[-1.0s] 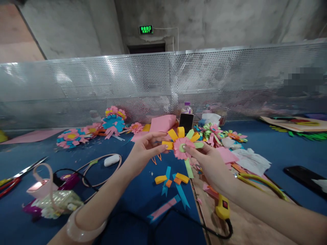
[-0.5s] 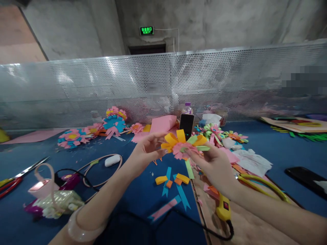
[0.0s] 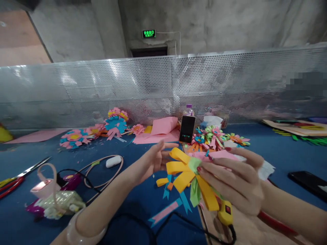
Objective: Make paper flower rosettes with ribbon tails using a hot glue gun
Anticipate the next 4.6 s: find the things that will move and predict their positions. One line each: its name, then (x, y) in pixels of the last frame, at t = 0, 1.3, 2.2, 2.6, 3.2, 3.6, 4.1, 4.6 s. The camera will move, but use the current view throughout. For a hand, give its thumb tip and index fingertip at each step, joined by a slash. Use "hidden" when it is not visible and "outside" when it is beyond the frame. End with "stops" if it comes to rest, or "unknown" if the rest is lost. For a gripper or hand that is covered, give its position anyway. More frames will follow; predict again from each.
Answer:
pink paper flower with yellow and green petals: (192, 170) (186, 179) (186, 178) (185, 177) (190, 155) (192, 156) (192, 157) (193, 159)
left hand: (166, 142)/(181, 146) (183, 171)/(182, 154) (183, 170)/(182, 152) (181, 160)/(181, 150) (176, 153)/(177, 149) (178, 156)/(176, 156) (176, 156)/(177, 158) (177, 158)/(177, 158)
right hand: (215, 179)/(199, 181) (203, 190)/(194, 187) (204, 190)/(194, 186) (206, 185)/(195, 182) (193, 156)/(194, 158) (195, 155)/(200, 163) (194, 157)/(201, 163) (194, 159)/(206, 167)

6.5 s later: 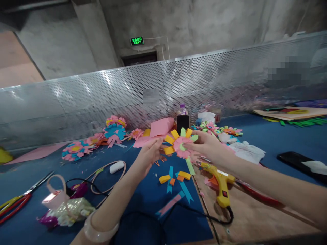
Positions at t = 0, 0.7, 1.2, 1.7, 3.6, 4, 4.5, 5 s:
pink paper flower with yellow and green petals: (182, 145) (182, 145) (182, 145) (181, 141) (171, 147) (177, 159) stops
yellow paper petal loop: (165, 178) (165, 178) (165, 178) (165, 178) (165, 178) (165, 179) (165, 177) (167, 169)
left hand: (164, 140)/(170, 141) (170, 152)/(171, 149) (170, 152)/(172, 148) (162, 144)/(166, 143) (163, 141)/(167, 139) (166, 183)/(162, 174) (165, 180)/(162, 178) (166, 172)/(165, 171)
right hand: (183, 144)/(186, 138) (185, 143)/(186, 129) (185, 144)/(186, 130) (183, 140)/(186, 129) (182, 149)/(178, 150) (177, 156)/(178, 153) (185, 152)/(189, 151) (221, 185)/(222, 188)

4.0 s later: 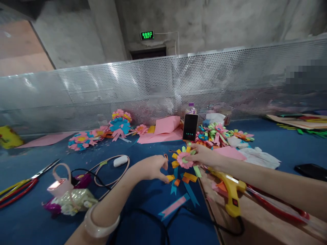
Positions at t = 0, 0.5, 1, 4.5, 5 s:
yellow paper petal loop: (170, 178) (170, 175) (173, 168) (195, 161) (192, 156)
left hand: (171, 183)/(167, 173) (170, 179)/(166, 177) (172, 171)/(170, 170) (185, 167)/(195, 161) (185, 163)/(190, 156)
right hand: (183, 155)/(184, 152) (192, 152)/(196, 151) (230, 191)/(230, 194) unknown

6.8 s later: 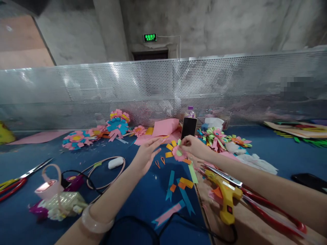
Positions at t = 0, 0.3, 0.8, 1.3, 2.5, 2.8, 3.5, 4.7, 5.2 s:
pink paper flower with yellow and green petals: (178, 151) (181, 147) (189, 144) (187, 142) (186, 143) (186, 144) (187, 143) (184, 164) (185, 164)
yellow paper petal loop: (163, 137) (170, 145) (171, 144) (172, 146) (172, 147) (173, 147) (173, 146) (171, 153) (170, 158)
left hand: (162, 140)/(165, 138) (171, 147)/(173, 144) (170, 146)/(170, 142) (171, 151)/(167, 145) (174, 152)/(168, 147) (173, 152)/(168, 147) (174, 151)/(168, 146) (158, 142)/(168, 142) (160, 139)/(168, 140)
right hand: (179, 145)/(179, 144) (183, 139)/(186, 138) (190, 141)/(194, 133) (189, 140)/(192, 137) (189, 142)/(193, 139) (188, 141)/(193, 139) (188, 142)/(195, 139) (202, 172)/(193, 176) (202, 174)/(195, 177)

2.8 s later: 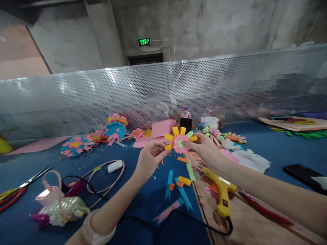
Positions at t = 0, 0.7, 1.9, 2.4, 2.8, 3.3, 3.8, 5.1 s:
pink paper flower with yellow and green petals: (180, 143) (181, 143) (177, 160) (178, 160) (181, 159) (183, 162) (182, 168) (185, 176)
yellow paper petal loop: (169, 147) (168, 146) (166, 152) (166, 157) (167, 154) (171, 155) (172, 158) (175, 167)
left hand: (170, 152)/(164, 147) (170, 151)/(164, 147) (153, 143)/(163, 143) (156, 140)/(164, 140) (172, 173)/(174, 157) (169, 161)/(169, 155) (170, 161)/(171, 154) (168, 167)/(180, 165)
right hand: (183, 141)/(188, 139) (183, 141)/(189, 138) (195, 168)/(186, 172) (195, 170)/(189, 173) (200, 166)/(192, 169) (203, 170)/(195, 175) (201, 179)/(195, 180) (204, 182)/(197, 182)

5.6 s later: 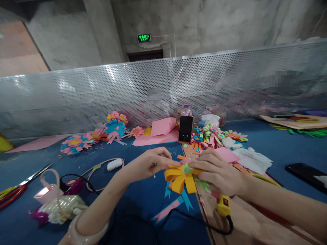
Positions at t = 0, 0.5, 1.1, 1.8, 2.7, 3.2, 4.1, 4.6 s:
pink paper flower with yellow and green petals: (185, 172) (186, 169) (187, 171) (188, 175) (187, 175) (186, 152) stops
yellow paper petal loop: (175, 167) (173, 166) (172, 167) (172, 163) (171, 170) (170, 153) (173, 154) (172, 155)
left hand: (165, 165)/(181, 164) (174, 175)/(182, 163) (180, 175)/(184, 165) (179, 178)/(183, 169) (178, 178)/(180, 170) (180, 162)/(178, 146) (175, 152)/(177, 157) (175, 151)/(176, 157)
right hand: (206, 176)/(197, 179) (199, 173)/(198, 175) (202, 177)/(199, 179) (211, 184)/(202, 185) (207, 183)/(201, 186) (189, 150)/(196, 151) stops

